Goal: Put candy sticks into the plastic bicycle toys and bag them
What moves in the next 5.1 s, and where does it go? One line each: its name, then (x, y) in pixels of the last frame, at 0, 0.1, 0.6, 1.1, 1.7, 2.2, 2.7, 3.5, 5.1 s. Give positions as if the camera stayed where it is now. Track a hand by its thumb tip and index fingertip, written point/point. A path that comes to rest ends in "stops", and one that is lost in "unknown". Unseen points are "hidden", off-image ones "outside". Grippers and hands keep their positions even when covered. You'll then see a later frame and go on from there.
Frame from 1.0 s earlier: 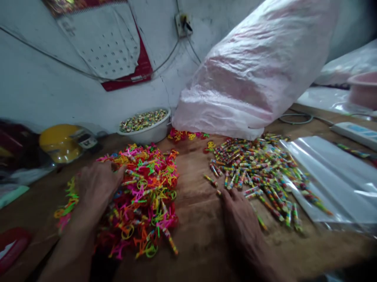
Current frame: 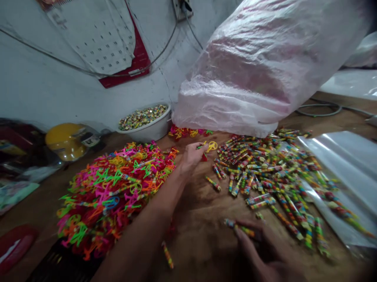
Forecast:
toy bicycle with yellow and red wheels: (208, 149) (210, 163) (227, 221) (232, 219) (235, 233) (240, 245) (241, 238) (244, 239) hidden
striped candy stick: (251, 223) (253, 221) (237, 220) (247, 223) (252, 238) (244, 254) (253, 244) (259, 246) hidden
left hand: (208, 147)/(210, 146) (209, 158)/(215, 160) (230, 213)/(232, 208) (231, 222)/(235, 218) (235, 237)/(243, 243) (243, 244)/(244, 249) (240, 242)/(250, 245) (240, 243)/(251, 249) (120, 168)/(115, 161)

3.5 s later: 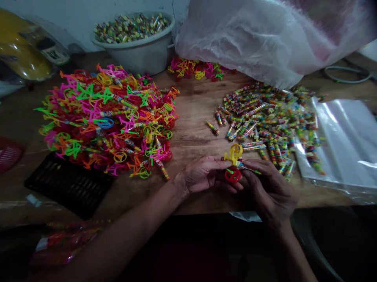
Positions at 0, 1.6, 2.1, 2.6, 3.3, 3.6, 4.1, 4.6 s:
striped candy stick: (212, 127) (212, 127) (217, 149) (209, 159) (244, 155) (228, 143) (241, 157) (236, 163)
toy bicycle with yellow and pink wheels: hidden hidden hidden hidden (211, 139) (222, 158) (224, 150) (221, 162)
left hand: (232, 165)/(240, 169) (108, 81)/(98, 70) (209, 81)/(203, 78) (210, 78)/(206, 75) (224, 146)/(221, 146) (222, 167)/(225, 166) (227, 156)/(227, 153) (222, 163)/(225, 167)
right hand: (246, 174)/(247, 165) (217, 130)/(210, 125) (220, 148)/(216, 147) (220, 154)/(212, 152) (243, 154)/(243, 147) (236, 152)/(232, 142) (237, 156)/(236, 147) (235, 165)/(232, 160)

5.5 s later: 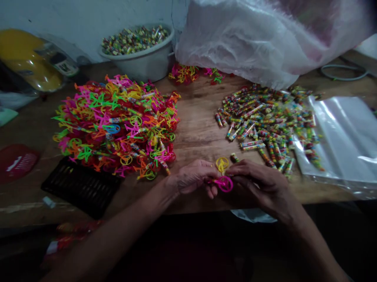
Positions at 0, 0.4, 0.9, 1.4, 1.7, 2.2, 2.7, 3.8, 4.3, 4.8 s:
toy bicycle with yellow and pink wheels: (222, 175) (108, 90) hidden hidden hidden hidden hidden hidden hidden hidden
yellow toy bicycle with red and pink wheels: hidden hidden hidden hidden hidden (195, 112) (205, 155) (216, 164) (218, 166) (217, 171)
striped candy stick: hidden hidden hidden (213, 119) (213, 118) (224, 112) (219, 152) (223, 165) (225, 166) (226, 177)
striped candy stick: hidden hidden hidden hidden hidden (235, 111) (247, 165) (256, 175) (256, 178) (248, 186)
left hand: (228, 177)/(226, 182) (111, 90)/(102, 99) (102, 49)/(108, 40) (199, 79)/(195, 76) (207, 86)/(203, 81) (199, 105)/(199, 108) (204, 154)/(205, 145) (219, 167)/(223, 172) (221, 167)/(226, 170) (224, 171)/(222, 172)
right hand: (238, 181)/(228, 174) (232, 164)/(227, 157) (222, 123)/(218, 122) (223, 123)/(218, 122) (222, 122)/(217, 122) (225, 113)/(224, 115) (225, 154)/(222, 152) (228, 165)/(224, 163) (230, 167)/(226, 164) (230, 176)/(221, 171)

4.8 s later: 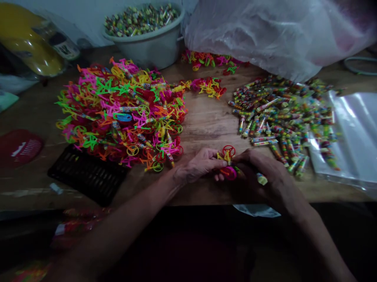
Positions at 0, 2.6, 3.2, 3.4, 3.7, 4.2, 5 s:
striped candy stick: (261, 179) (277, 161) (253, 143) (247, 136) (256, 138) (256, 142) (257, 147)
orange toy bicycle with candy stick: hidden (217, 104) (226, 124) (225, 127) (225, 142) (235, 139) (213, 119)
left hand: (235, 163)/(232, 164) (215, 111)/(216, 99) (229, 127)/(226, 130) (227, 132)/(226, 133) (230, 148)/(229, 143) (223, 131)/(232, 132) (214, 123)/(212, 121)
right hand: (241, 168)/(232, 163) (253, 146)/(246, 142) (246, 143)/(238, 140) (249, 141)/(241, 134) (244, 146)/(244, 137) (247, 145)/(242, 155) (246, 147)/(242, 148)

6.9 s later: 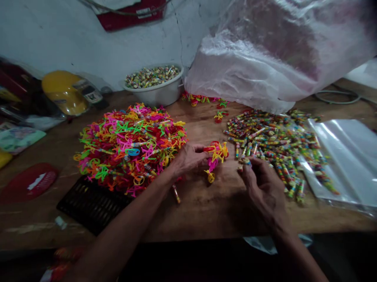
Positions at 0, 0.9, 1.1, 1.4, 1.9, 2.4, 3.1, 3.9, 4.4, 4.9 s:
striped candy stick: hidden (246, 152) (253, 151) (251, 152) (236, 159) (253, 157) (259, 160) (246, 169) (236, 176) (233, 183)
tangled bunch of toy bicycles: (216, 157) (224, 153) (221, 153) (225, 158) (223, 152) (230, 161) (217, 164) (221, 171) (223, 171) (224, 174)
pink toy bicycle with red wheels: hidden hidden hidden hidden (211, 146) (211, 151) (199, 150) stops
left hand: (215, 153)/(213, 156) (218, 153)/(217, 141) (214, 150)/(214, 141) (214, 150)/(216, 147) (210, 152)/(209, 144) (209, 153)/(210, 149) (218, 163)/(221, 166) (214, 184)/(210, 191) (211, 178)/(210, 182) (215, 174)/(217, 166)

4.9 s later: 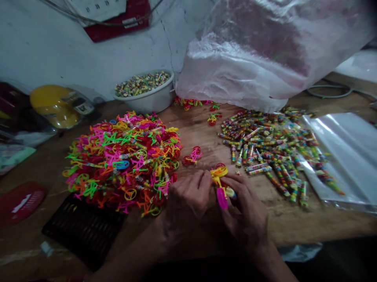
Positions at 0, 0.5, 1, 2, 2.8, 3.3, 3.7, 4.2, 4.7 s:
striped candy stick: (230, 192) hidden hidden hidden hidden (260, 179) (250, 171) (252, 172) (254, 173)
tangled bunch of toy bicycles: (220, 182) (238, 174) (249, 174) (259, 181) (259, 187) (241, 171) (232, 170) (231, 172) (237, 166)
left hand: (210, 183)/(212, 173) (213, 179)/(218, 170) (220, 181)/(226, 168) (223, 183)/(229, 169) (218, 185)/(228, 172) (227, 182)/(230, 167) (227, 180)/(227, 184) (227, 175)/(224, 182) (234, 170)/(236, 172)
right hand: (221, 198)/(221, 179) (235, 176)/(235, 177) (249, 179)/(248, 185) (251, 183)/(249, 182) (255, 192)/(256, 191) (241, 174)/(241, 183) (235, 170)/(233, 174) (239, 173)/(240, 180) (242, 169)/(241, 174)

